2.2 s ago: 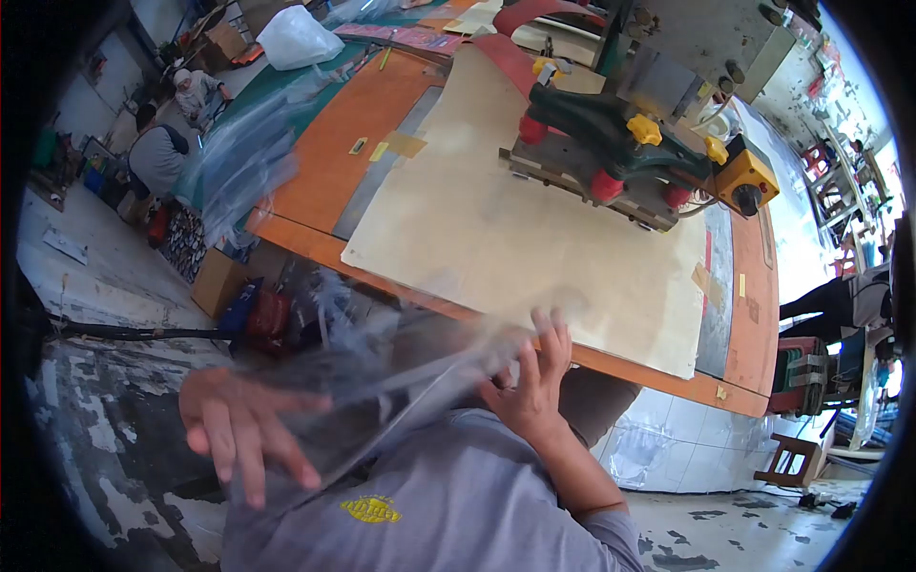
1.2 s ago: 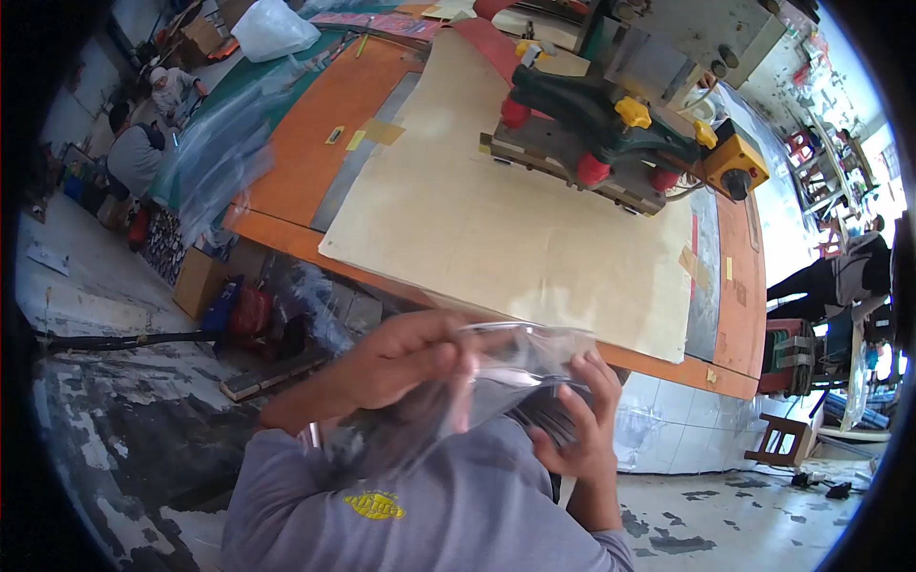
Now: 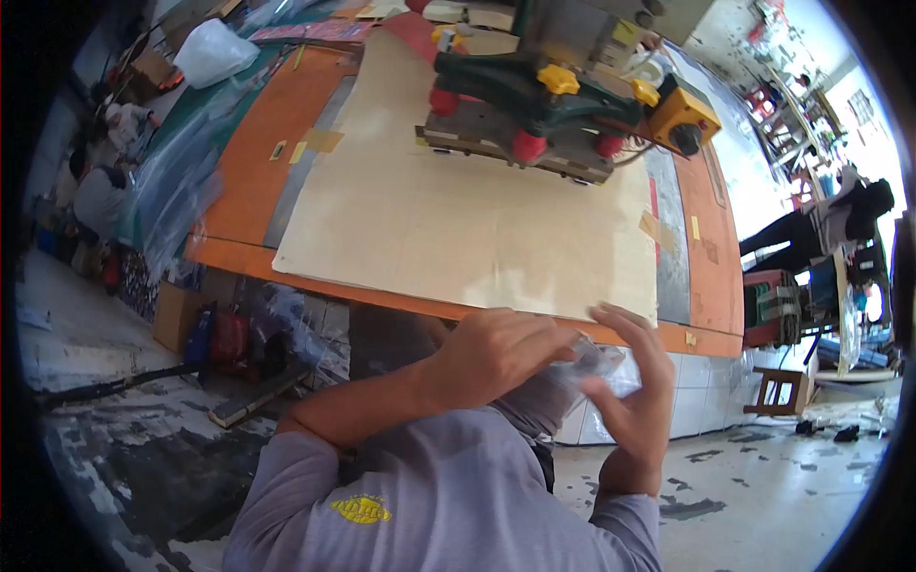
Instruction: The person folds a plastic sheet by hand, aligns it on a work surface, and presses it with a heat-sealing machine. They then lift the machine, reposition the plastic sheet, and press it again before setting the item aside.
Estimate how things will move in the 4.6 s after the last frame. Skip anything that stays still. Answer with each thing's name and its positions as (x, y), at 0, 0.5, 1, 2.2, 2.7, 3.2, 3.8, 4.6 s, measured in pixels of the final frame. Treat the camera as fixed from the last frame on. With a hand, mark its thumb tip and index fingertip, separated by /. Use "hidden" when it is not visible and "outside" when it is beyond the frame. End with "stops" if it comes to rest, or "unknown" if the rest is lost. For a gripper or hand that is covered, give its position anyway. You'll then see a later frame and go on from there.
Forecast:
clear plastic sheet: (537, 389) (534, 382) (526, 365) (501, 286) (495, 270) (497, 264) (497, 258) (494, 256)
left hand: (565, 358)/(572, 337) (548, 349)/(551, 324) (476, 344)/(467, 338) (432, 193)/(432, 177) (436, 192)/(442, 186) (437, 208)/(437, 206) (425, 200)/(418, 171) (424, 208)/(433, 173)
right hand: (575, 370)/(602, 320) (564, 335)/(565, 315) (600, 307)/(594, 303) (593, 210)/(594, 207) (591, 211)/(591, 207) (590, 209)/(592, 207) (587, 213)/(585, 203) (584, 234)/(588, 225)

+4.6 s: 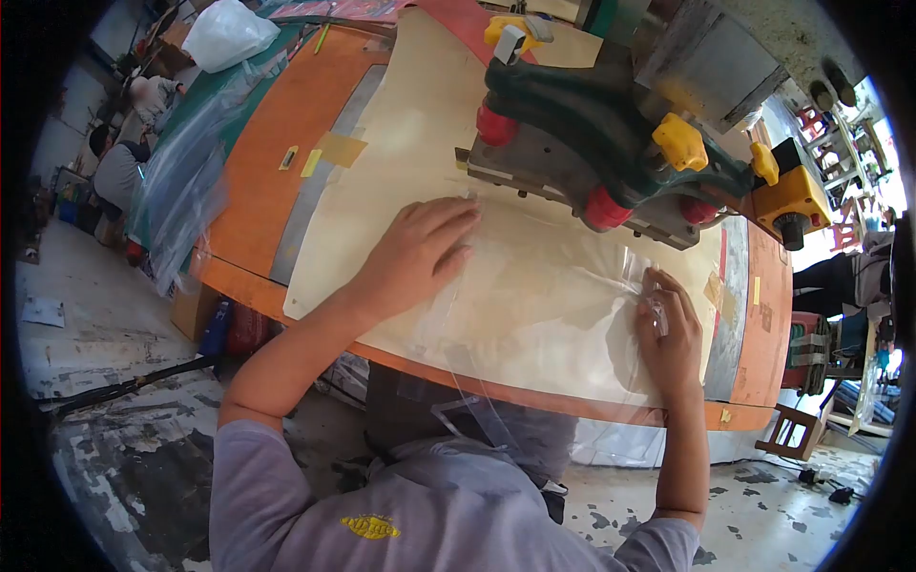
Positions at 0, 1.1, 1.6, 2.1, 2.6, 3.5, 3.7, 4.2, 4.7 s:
clear plastic sheet: (541, 329) (557, 378) (562, 395) (546, 391) (528, 415) (534, 428) (542, 419) (540, 402) (541, 392)
left hand: (462, 257)/(476, 215) (465, 302)/(463, 287) (468, 354)/(455, 358) (439, 315)/(452, 301) (454, 330)/(451, 319) (475, 330)/(463, 324) (477, 322)/(464, 313) (458, 288)/(474, 287) (481, 319)/(488, 274)
right hand: (648, 307)/(654, 298) (660, 341)/(671, 347) (667, 339)/(675, 349) (653, 342)/(670, 336) (586, 416)/(613, 358) (588, 390)/(580, 383) (669, 379)/(671, 377) (548, 379)/(499, 350) (552, 359)/(533, 317)

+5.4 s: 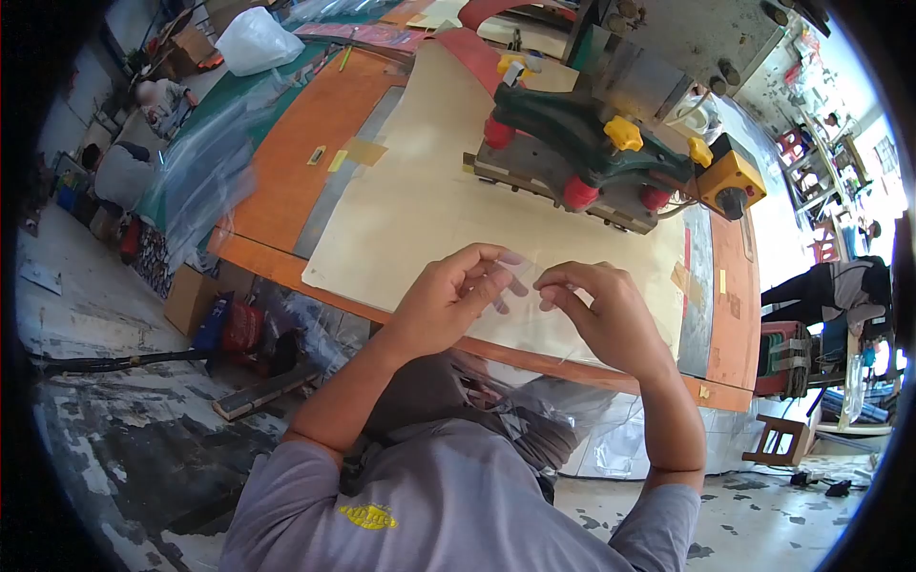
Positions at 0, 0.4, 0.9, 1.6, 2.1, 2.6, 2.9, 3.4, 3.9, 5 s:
clear plastic sheet: (544, 357) (544, 363) (541, 364) (544, 364) (511, 324) (509, 324) (519, 327) (526, 330) (521, 336) (524, 342)
left hand: (510, 279)/(515, 270) (508, 283)/(519, 273) (504, 274)/(518, 272) (506, 275)/(520, 272) (432, 216)/(443, 217) (420, 207)/(432, 210) (424, 212)/(437, 213) (428, 222)/(440, 221) (418, 234)/(429, 235) (411, 242)/(424, 243)
right hand: (548, 292)/(546, 287) (550, 295)/(546, 291) (551, 296)/(546, 292) (552, 297)/(547, 291) (602, 328)/(597, 283) (627, 333)/(627, 327) (640, 321)/(648, 327) (629, 323)/(643, 323) (630, 305)/(635, 309) (639, 304)/(643, 296)

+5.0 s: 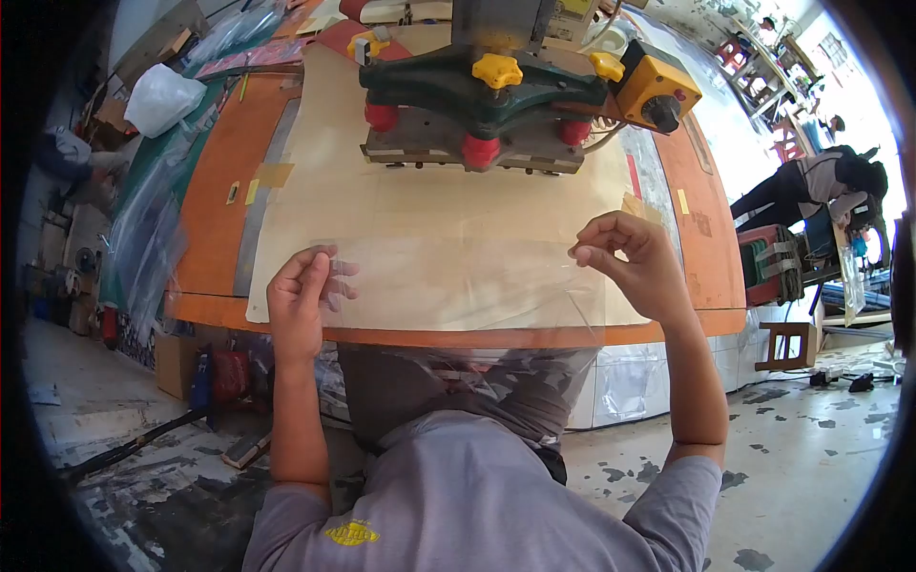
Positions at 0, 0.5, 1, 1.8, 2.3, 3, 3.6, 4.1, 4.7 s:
clear plastic sheet: (458, 326) (476, 298) (474, 280) (473, 261) (472, 254) (461, 266) (464, 264) (478, 261) (489, 267)
left hand: (319, 255)/(335, 251) (376, 205)/(372, 204) (382, 207)/(377, 204) (381, 200)/(383, 186) (380, 192)/(383, 180) (382, 190)/(383, 179) (382, 190)/(383, 181) (376, 215)/(379, 196) (379, 241)/(378, 213)
right hand: (578, 252)/(582, 242) (574, 203)/(577, 197) (567, 210)/(562, 200) (567, 217)/(560, 187) (570, 212)/(562, 183) (574, 207)/(565, 186) (573, 208)/(564, 184) (592, 225)/(586, 205) (737, 223)/(734, 251)

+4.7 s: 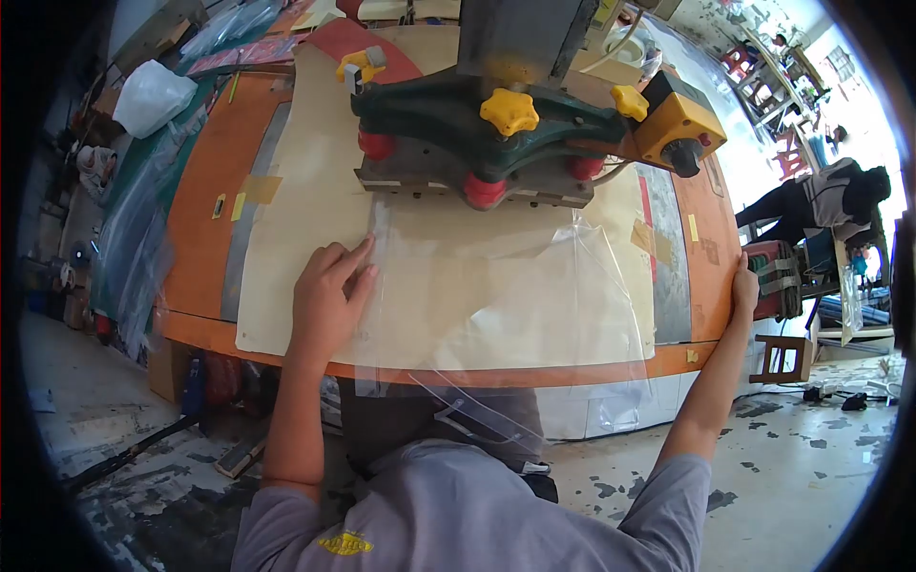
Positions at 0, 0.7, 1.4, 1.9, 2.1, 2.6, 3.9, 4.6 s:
clear plastic sheet: (490, 303) (488, 302) (486, 301) (479, 305) (478, 304) (480, 307) (472, 301) (494, 323)

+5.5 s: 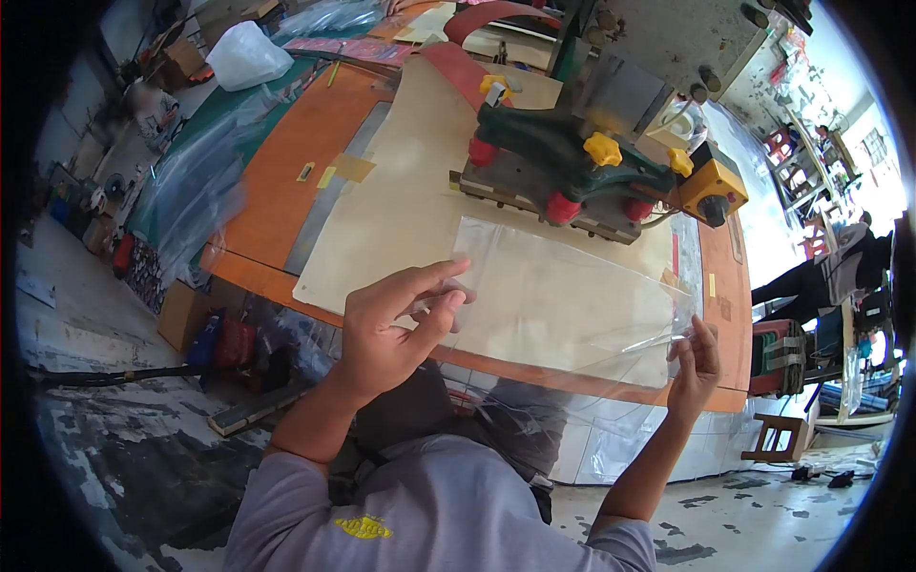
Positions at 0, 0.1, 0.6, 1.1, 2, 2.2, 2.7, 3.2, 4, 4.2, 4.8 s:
clear plastic sheet: (555, 336) (556, 337) (545, 331) (538, 335) (507, 352) (484, 351) (471, 365) (452, 341) (413, 338) (410, 334) (476, 369)
left hand: (450, 299)/(459, 262) (451, 299)/(459, 260) (435, 275)/(440, 238) (467, 291)/(459, 263) (494, 347)/(534, 352) (481, 359)/(536, 367) (512, 369)/(552, 353) (444, 319)/(485, 314) (364, 371)/(366, 354) (338, 325)/(329, 317) (474, 365)/(458, 357)
right hand: (678, 342)/(691, 318) (677, 342)/(690, 316) (677, 348)/(691, 323) (656, 342)/(668, 318) (617, 358)/(629, 342) (599, 366)/(613, 352) (580, 373)/(585, 362) (562, 446)/(565, 344) (531, 412)/(533, 416) (549, 440)/(555, 440) (574, 454)/(581, 445)

